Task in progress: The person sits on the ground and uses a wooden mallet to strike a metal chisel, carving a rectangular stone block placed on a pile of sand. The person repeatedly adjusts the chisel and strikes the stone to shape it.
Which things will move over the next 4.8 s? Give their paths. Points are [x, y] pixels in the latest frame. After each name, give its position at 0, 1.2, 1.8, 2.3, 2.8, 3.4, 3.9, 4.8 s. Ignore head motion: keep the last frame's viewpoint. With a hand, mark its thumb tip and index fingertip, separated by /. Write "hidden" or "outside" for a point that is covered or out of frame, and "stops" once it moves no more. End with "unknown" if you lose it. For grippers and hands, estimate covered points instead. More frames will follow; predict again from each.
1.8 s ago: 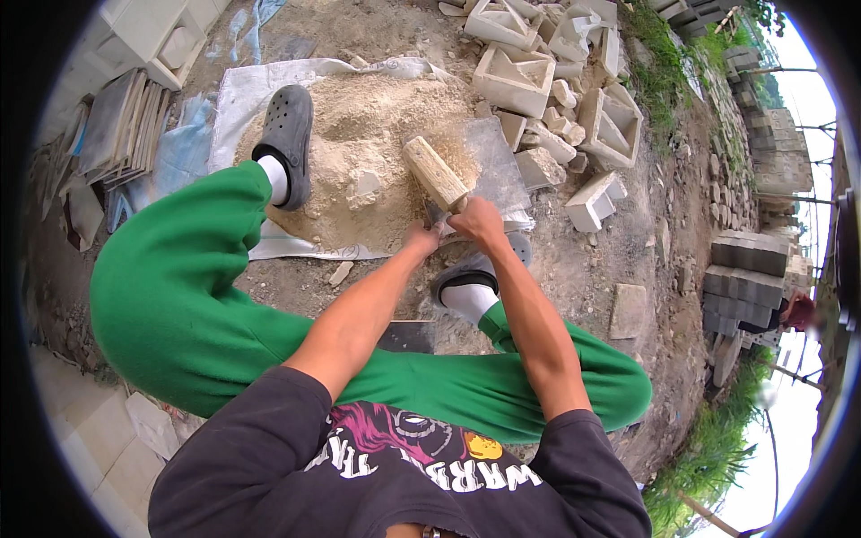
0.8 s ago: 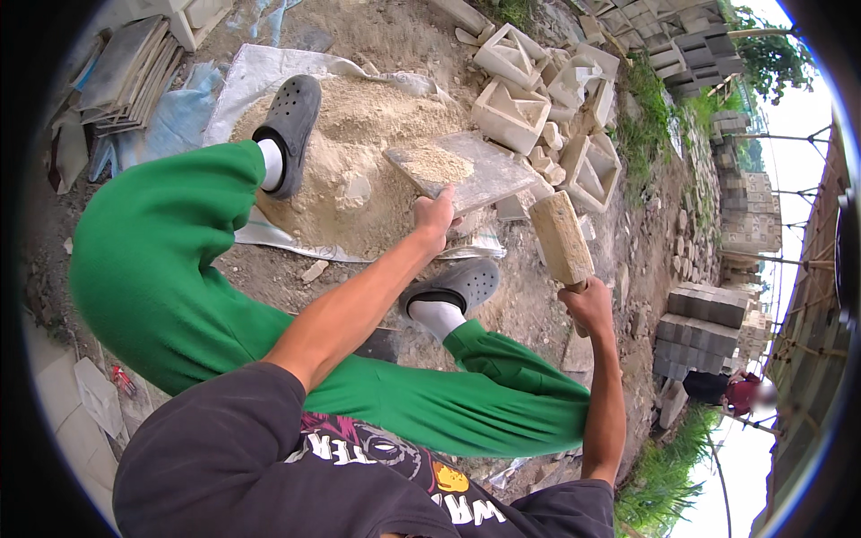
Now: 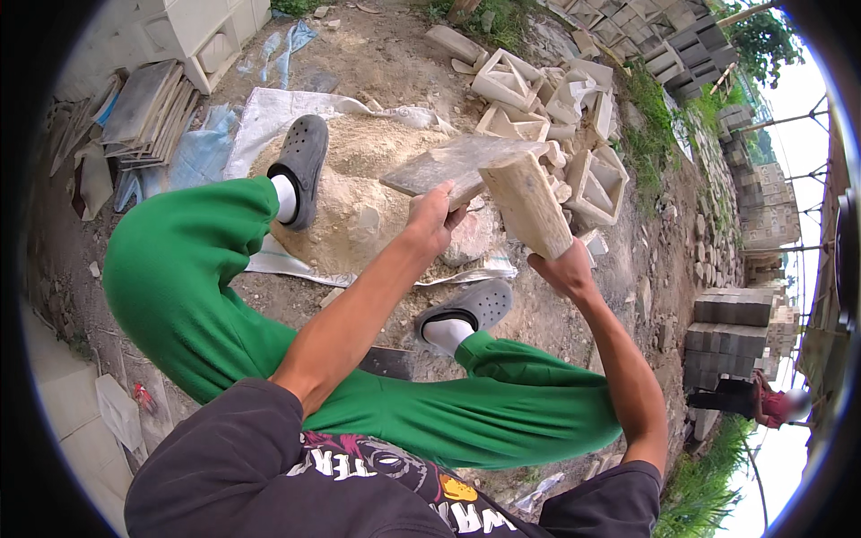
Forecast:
wooden mallet: [529, 210] [531, 251] [520, 265] [510, 263] [507, 225] [476, 187] [472, 196] [474, 232]
square grey slab: [457, 167] [455, 215] stops
pale stone chunk: [363, 219] [375, 214] [401, 198] [429, 213] [433, 213] stops
left hand: [446, 179]/[449, 186] [398, 225]/[378, 200] [419, 208]/[376, 182] [416, 221]/[396, 209] [428, 216]/[417, 200] [432, 218]/[426, 218] [428, 218]/[420, 217] [437, 208]/[426, 190]
right hand: [533, 253]/[538, 234] [540, 296]/[545, 291] [537, 311]/[541, 305] [538, 303]/[543, 296] [529, 271]/[540, 267] [458, 231]/[465, 236] [454, 239]/[459, 247] [447, 262]/[447, 270]

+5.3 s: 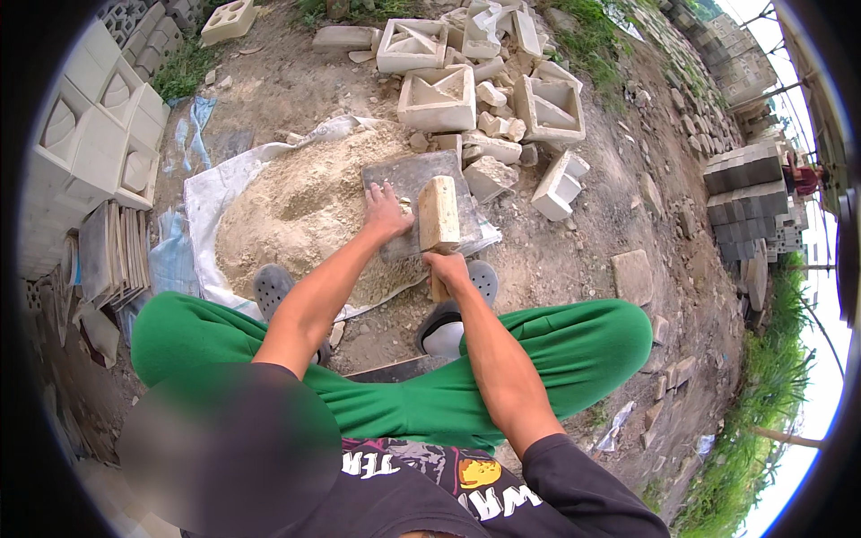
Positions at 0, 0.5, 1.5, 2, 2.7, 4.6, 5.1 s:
wooden mallet: [439, 218] [440, 217] [423, 207] [429, 209] [421, 215] [439, 216] [436, 221]
pale stone chunk: [402, 206] [398, 211] [390, 222] [390, 223] [388, 225] [400, 233] [399, 230]
left hand: [411, 216]/[388, 183] [400, 234]/[411, 206] [398, 239]/[383, 209] [402, 239]/[383, 204] [397, 238]/[368, 207] [392, 228]/[380, 224] [394, 226]/[381, 220]

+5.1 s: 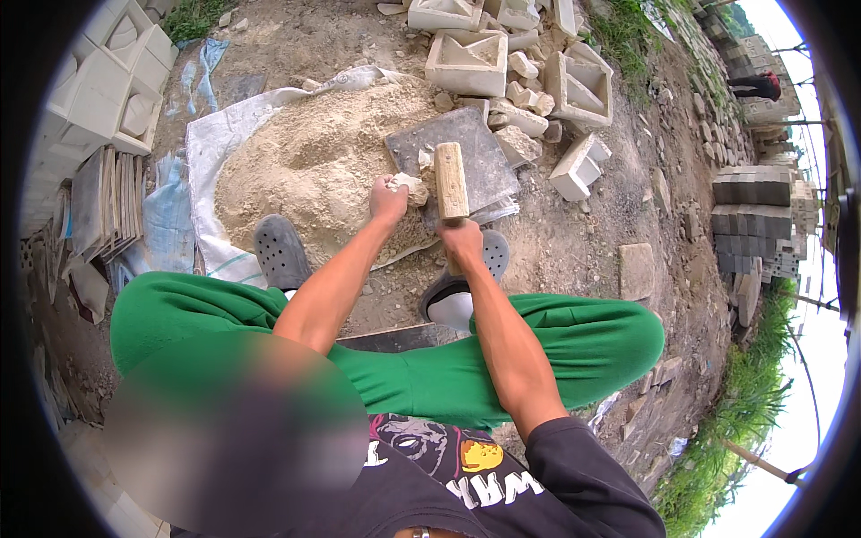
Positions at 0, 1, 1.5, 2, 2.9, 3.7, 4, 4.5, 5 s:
wooden mallet: [451, 184] [452, 172] [446, 172] [468, 177] [458, 153] [455, 159] [450, 154] [443, 160] [439, 167]
pale stone chunk: [410, 190] [407, 187] [405, 187] hidden hidden [369, 185] stops
left hand: [406, 185]/[392, 178] [404, 184]/[388, 174] [397, 184]/[383, 175] [388, 178]/[395, 155] [419, 172]/[415, 167] stops
right hand: [442, 224]/[451, 225] [445, 218]/[449, 222] [440, 218]/[447, 227] [448, 219]/[451, 227] [443, 201]/[446, 200] [440, 205]/[447, 207] [440, 202]/[444, 207] [434, 203]/[442, 206] [433, 211]/[440, 214]

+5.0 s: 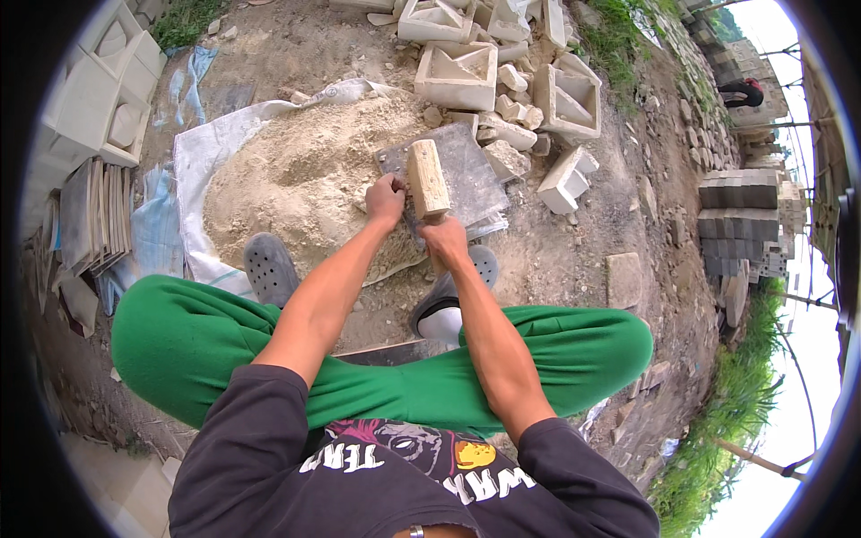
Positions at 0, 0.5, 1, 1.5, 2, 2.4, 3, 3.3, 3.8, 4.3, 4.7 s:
wooden mallet: [428, 183] [444, 182] [446, 170] [441, 173] [435, 185] [460, 182] [463, 195] [461, 188] [433, 182] [433, 177] [436, 184]
left hand: [406, 190]/[400, 186] [405, 193]/[404, 185] [411, 192]/[411, 183] [397, 187]/[398, 178] [384, 174]/[393, 156] [392, 171]/[399, 159] [399, 171]/[403, 165] [406, 182]/[411, 175] [383, 174]/[382, 169] [381, 193]/[379, 180] [390, 195]/[387, 167]
right hand: [422, 227]/[428, 230] [434, 227]/[442, 227] [434, 220]/[439, 224] [428, 224]/[435, 223] [429, 232]/[436, 234] [445, 230]/[449, 230] [444, 235]/[446, 237] [446, 232]/[449, 235] [429, 227]/[436, 228] [425, 223]/[433, 225] [426, 231]/[432, 233]

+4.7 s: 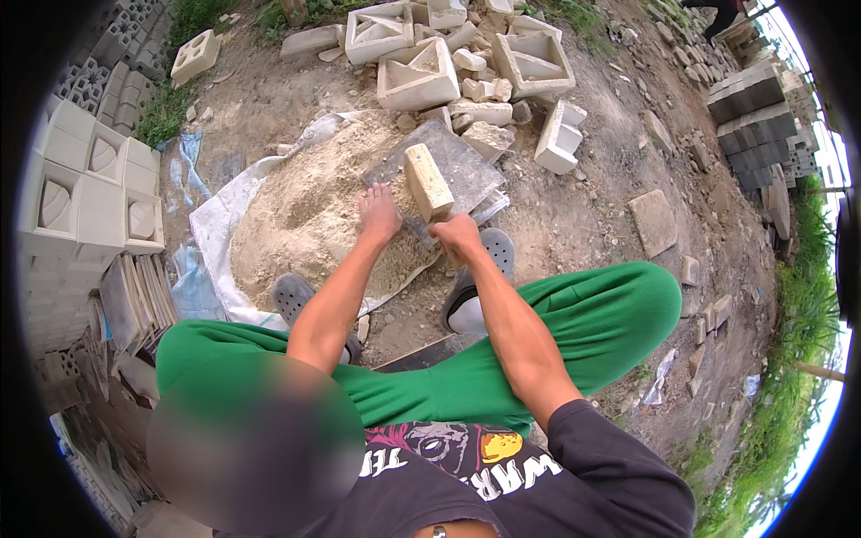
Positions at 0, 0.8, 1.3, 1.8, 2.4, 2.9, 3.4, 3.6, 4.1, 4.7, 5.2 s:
wooden mallet: [428, 184] [454, 182] [428, 167] [426, 173] [431, 176] [443, 175] [427, 178] [426, 184] [418, 192] [415, 177] [424, 180]
left hand: [391, 208]/[381, 184] [404, 188]/[404, 170] [377, 193]/[375, 179] [382, 205]/[378, 194] [402, 218]/[390, 197] [412, 196]/[406, 175] [405, 208]/[401, 184] [403, 202]/[400, 181] [377, 207]/[370, 196] [372, 217]/[358, 205] [377, 217]/[358, 212]
right hand: [432, 231]/[441, 231] [448, 224]/[455, 226] [428, 215]/[434, 215] [429, 220]/[439, 217] [436, 224]/[447, 226] [443, 222]/[451, 224] [431, 224]/[440, 225] [433, 226]/[443, 224] [432, 232]/[443, 231] [421, 225]/[432, 225] [433, 225]/[444, 223]

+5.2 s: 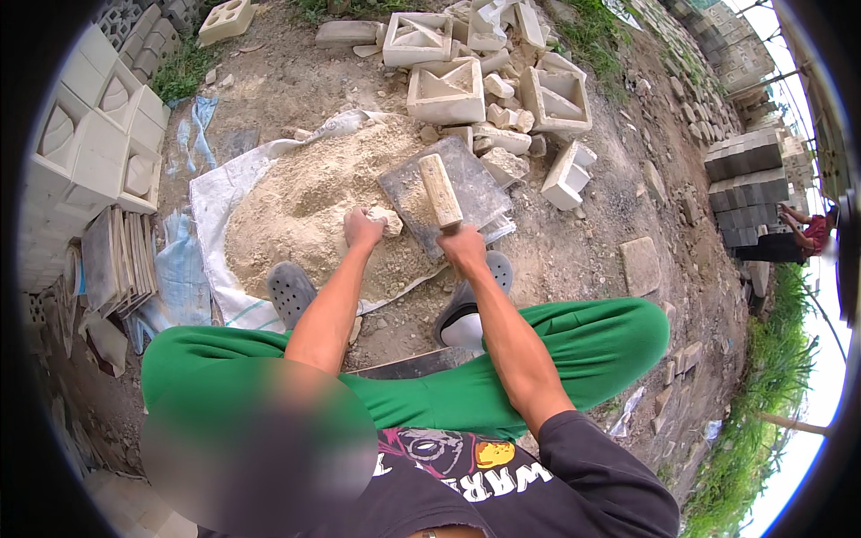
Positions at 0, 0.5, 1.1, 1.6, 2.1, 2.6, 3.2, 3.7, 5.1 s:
wooden mallet: [440, 194] [440, 199] [446, 193] [456, 193] [449, 194] [447, 189] [459, 175] [446, 200] [458, 183]
pale stone chunk: [385, 221] [381, 225] [380, 205] [406, 203] [414, 200] stops
left hand: [385, 221]/[366, 213] [379, 223]/[364, 222] [379, 209]/[365, 203] [408, 205]/[397, 194] [411, 206]/[409, 195] [412, 210]/[411, 196] [415, 210]/[413, 195] [412, 208]/[414, 194] [403, 195]/[404, 185]
right hand: [441, 239]/[451, 238] [441, 245]/[451, 246] [430, 233]/[431, 241] [445, 238]/[451, 237] [444, 238]/[454, 240] [442, 236]/[452, 236] [440, 225]/[448, 230] [444, 240]/[451, 241] [453, 229]/[458, 230]

